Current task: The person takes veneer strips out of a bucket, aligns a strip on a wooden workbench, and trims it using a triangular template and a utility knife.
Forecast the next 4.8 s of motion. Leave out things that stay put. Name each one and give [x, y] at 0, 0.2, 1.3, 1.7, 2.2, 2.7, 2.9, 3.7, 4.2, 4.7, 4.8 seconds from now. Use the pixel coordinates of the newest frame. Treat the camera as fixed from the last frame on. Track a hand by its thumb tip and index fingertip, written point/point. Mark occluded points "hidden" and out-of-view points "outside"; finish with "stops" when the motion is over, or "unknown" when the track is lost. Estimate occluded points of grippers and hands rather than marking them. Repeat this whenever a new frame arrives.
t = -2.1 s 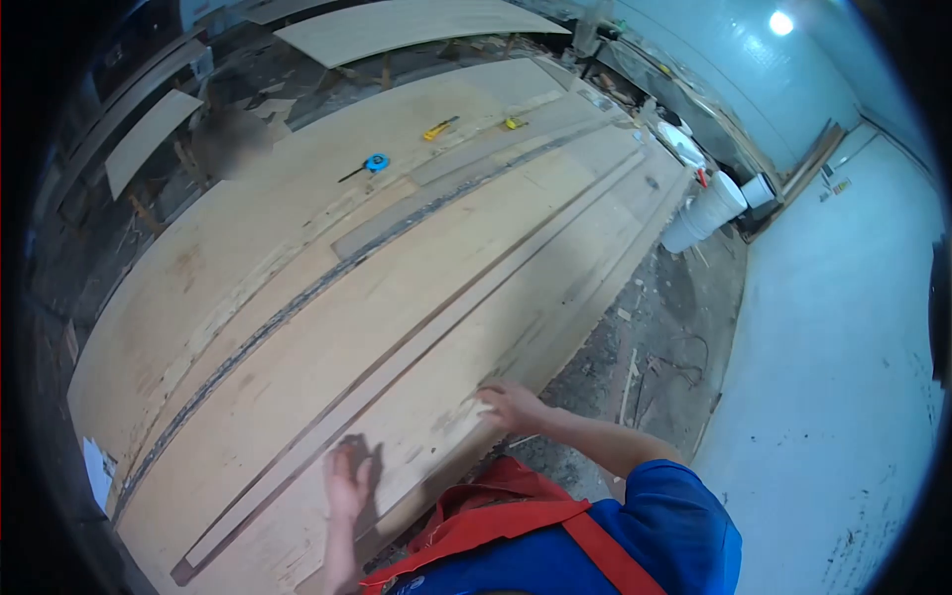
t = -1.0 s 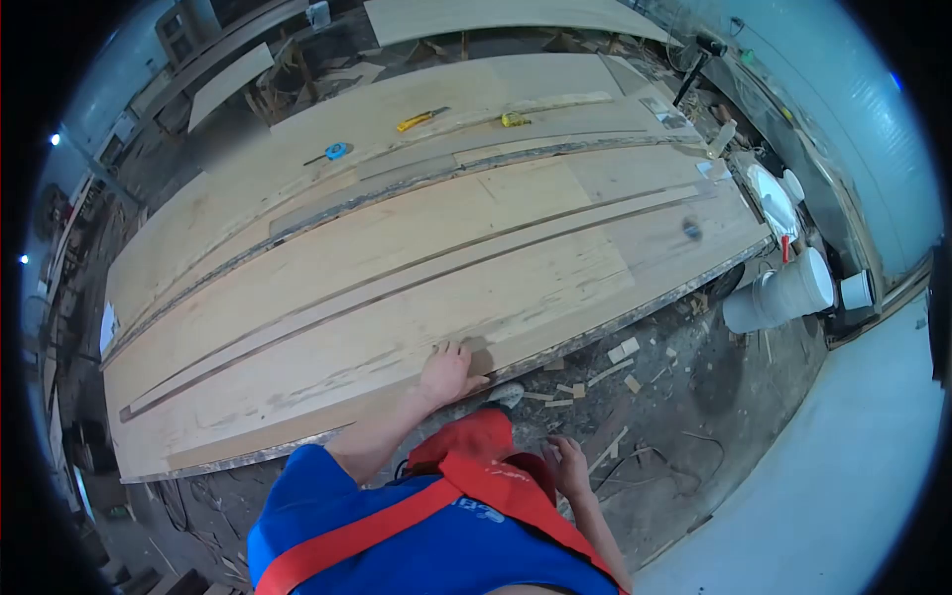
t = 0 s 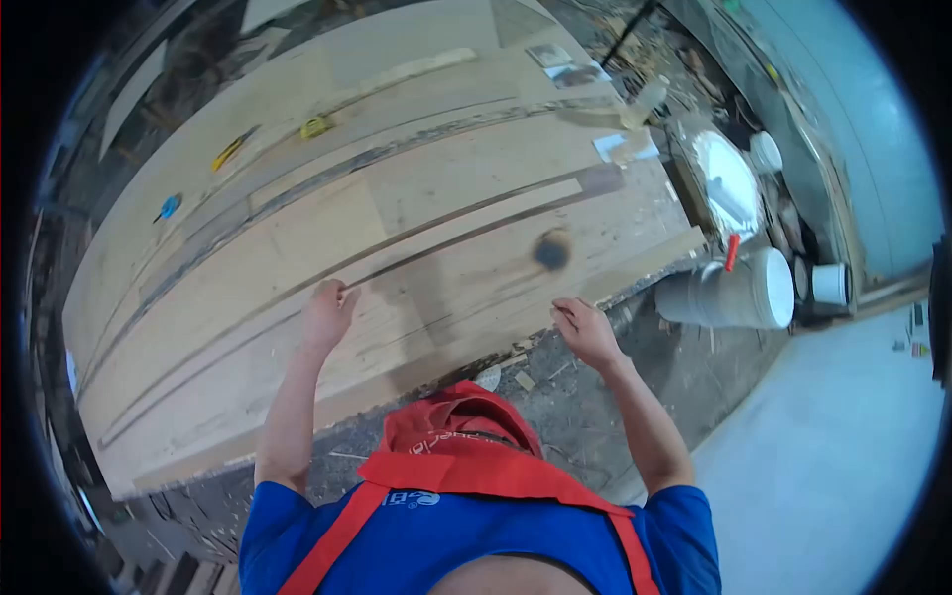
triangular wooden template: [516, 21] [516, 21] [516, 21] [513, 16] [559, 83] [596, 151] [617, 160] [638, 161] [608, 180] [593, 204] [588, 204]
long veneer strip, dark with pale center: [350, 280] [370, 253] [407, 240] stops
left hand: [358, 294]/[346, 288] [377, 262]/[367, 259] [433, 206]/[426, 202] [434, 202]/[426, 200] [431, 210]/[423, 209] [472, 188]/[462, 188] [595, 259]/[576, 242] [553, 329]/[531, 306] [439, 381]/[417, 352] [499, 205]/[497, 209] [495, 216]/[498, 215]
right hand: [556, 316]/[558, 306] [557, 292]/[557, 283] [496, 41]/[512, 45] [509, 28]/[510, 33] [575, 93]/[561, 96] [644, 182]/[641, 200] [658, 185]/[654, 202] [683, 184]/[676, 199] [656, 198]/[654, 215] [636, 229]/[634, 241] [629, 246]/[633, 230]

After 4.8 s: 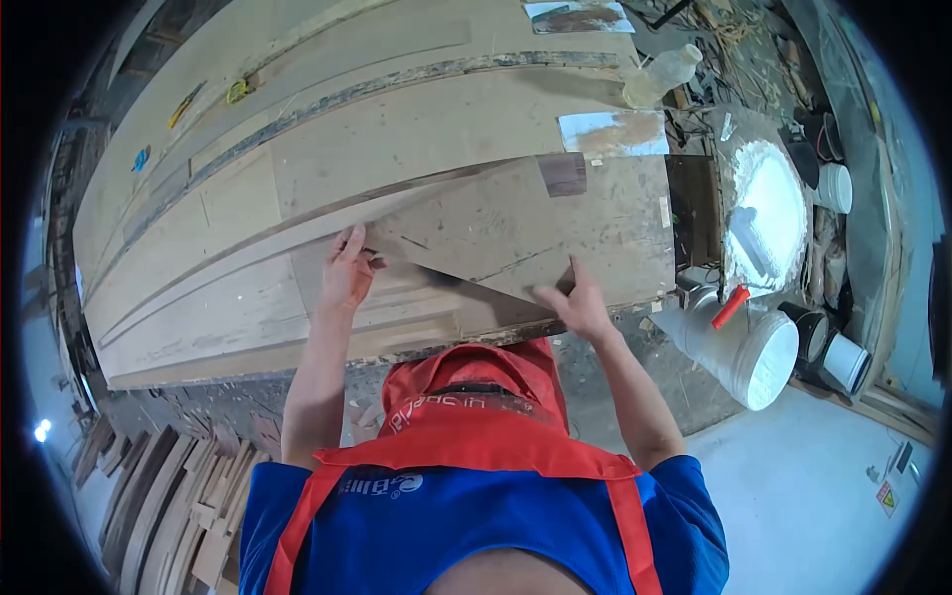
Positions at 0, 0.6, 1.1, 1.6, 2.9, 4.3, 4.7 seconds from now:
triangular wooden template: [483, 226] [510, 264] [501, 249] [478, 237] [469, 232] [471, 235] hidden
left hand: [356, 228]/[366, 223] [383, 219]/[381, 213] [368, 220]/[367, 194] [363, 221]/[363, 193] [345, 200]/[344, 194] stops
right hand: [541, 287]/[564, 262] [534, 343]/[593, 293] [535, 325]/[586, 271] [496, 300]/[547, 245] [491, 294]/[530, 247] [492, 291]/[530, 243] unknown

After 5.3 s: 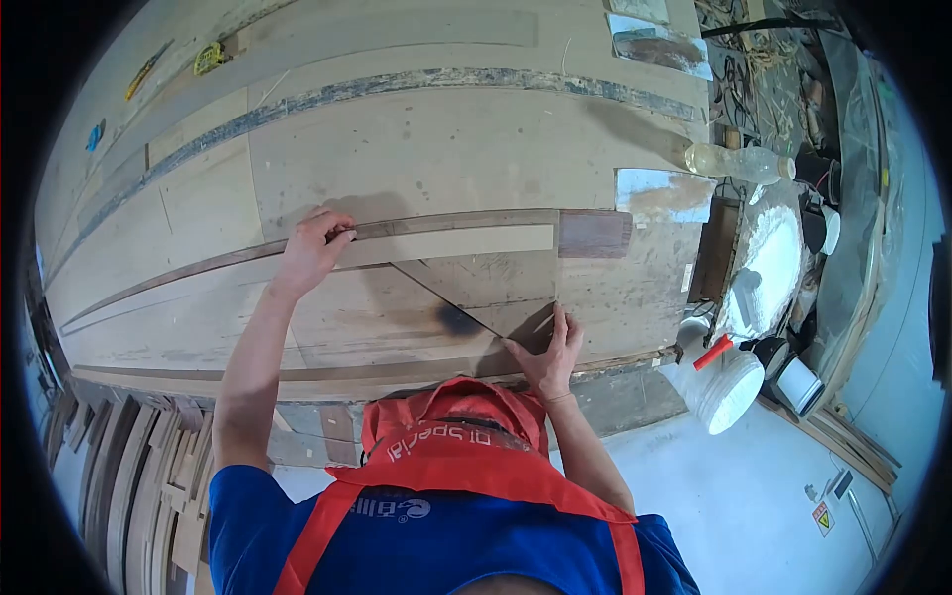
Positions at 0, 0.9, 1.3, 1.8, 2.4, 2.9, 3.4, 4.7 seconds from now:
yellow utility knife: [143, 74] [143, 74] [143, 74] [143, 74] [153, 72] [273, 89] [560, 352] [552, 245]
long veneer strip, dark with pale center: [260, 268] [240, 272] [278, 269] stops
left hand: [348, 234]/[349, 226] [347, 230]/[348, 225] [305, 176]/[304, 172] [153, 76]/[152, 78] [144, 82]/[142, 75] [238, 85]/[255, 68] [525, 348]/[528, 307] [531, 279]/[548, 219]

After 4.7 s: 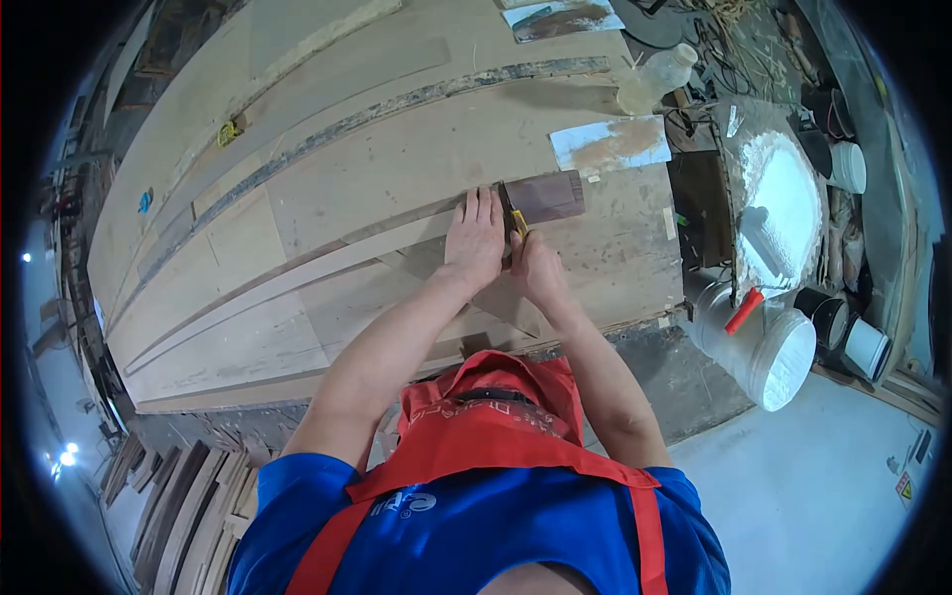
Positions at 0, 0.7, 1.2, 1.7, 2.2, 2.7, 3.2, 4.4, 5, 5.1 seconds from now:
yellow utility knife: [515, 220] [526, 256] [527, 258] [530, 271] [537, 279] [577, 178] [548, 197] [539, 262] [619, 188] [620, 186]
small dark veneer offcut: hidden hidden hidden hidden hidden [549, 195] [549, 195] [549, 195] [572, 186] [569, 183]
left hand: [493, 250]/[490, 193] [508, 264]/[501, 191] [508, 263]/[525, 203] [509, 264]/[524, 207] [511, 265]/[510, 197] [510, 265]/[494, 194] [506, 260]/[493, 194] unknown
right hand: [514, 236]/[527, 248] [526, 271]/[540, 282] [526, 272]/[540, 281] [530, 284]/[545, 294] [540, 291]/[554, 295] [562, 195]/[578, 205] [549, 214]/[558, 221] [539, 278]/[555, 283] [593, 201]/[601, 215] [596, 202]/[604, 217]

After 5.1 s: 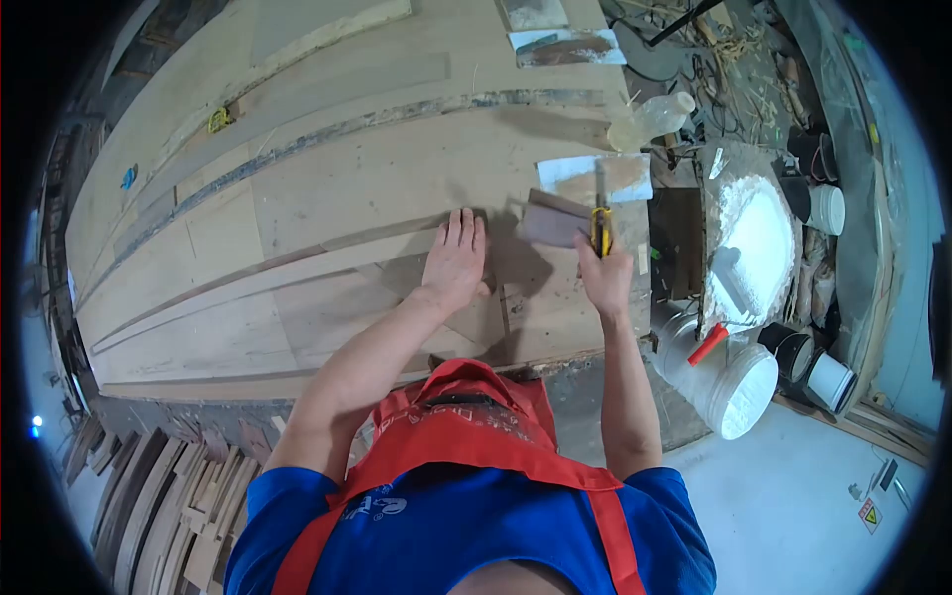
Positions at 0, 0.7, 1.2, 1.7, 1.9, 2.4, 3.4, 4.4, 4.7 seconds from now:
triangular wooden template: [470, 312] [470, 312] [470, 312] [470, 312] [470, 312] [470, 312] [451, 289] [532, 354] [526, 356]
yellow utility knife: [601, 223] outside [515, 237] [504, 220] [506, 220] [508, 220] [555, 268] stops
long veneer strip, dark with pale center: [265, 278] [265, 278] [265, 278] [263, 284] [264, 284] [261, 284] [256, 268] [257, 262] [254, 260]
left hand: [482, 290]/[474, 222] [482, 279]/[476, 216] [360, 271]/[343, 237] [320, 277]/[310, 251] stops
right hand: [576, 236]/[582, 251] [580, 7]/[582, 31] [496, 247]/[496, 257] [484, 234]/[486, 240] [488, 234]/[488, 240] [489, 232]/[489, 240] [479, 346]/[506, 307] [598, 402]/[587, 416] [595, 402]/[585, 418]

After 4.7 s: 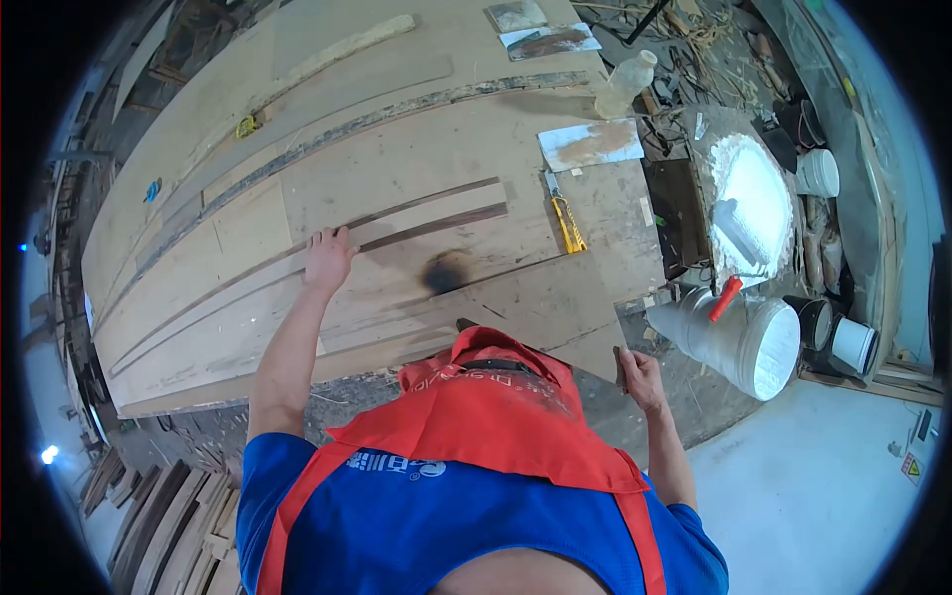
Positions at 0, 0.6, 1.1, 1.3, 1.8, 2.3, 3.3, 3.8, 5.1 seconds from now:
triangular wooden template: [550, 308] [547, 305] [508, 280] [426, 305] [362, 431] [311, 499] [257, 507] [192, 504] [110, 381]
yellow utility knife: [565, 219] [565, 219] [565, 219] [565, 219] [556, 232] [338, 351] [172, 458] [145, 442] [117, 359]
left hand: [353, 249]/[344, 228] [356, 250]/[344, 227] [363, 272]/[361, 263] [403, 348]/[420, 336] [364, 452]/[369, 436] [316, 518]/[317, 505] [260, 512]/[260, 505] [195, 511]/[197, 506] [106, 391]/[110, 392]
right hand: [624, 347]/[617, 369] [621, 342]/[616, 366] [599, 324]/[594, 348] [527, 321]/[537, 335] [543, 235]/[558, 225] [275, 375]/[282, 359] [173, 460]/[176, 459] [144, 443]/[148, 443] [117, 366]/[121, 362]

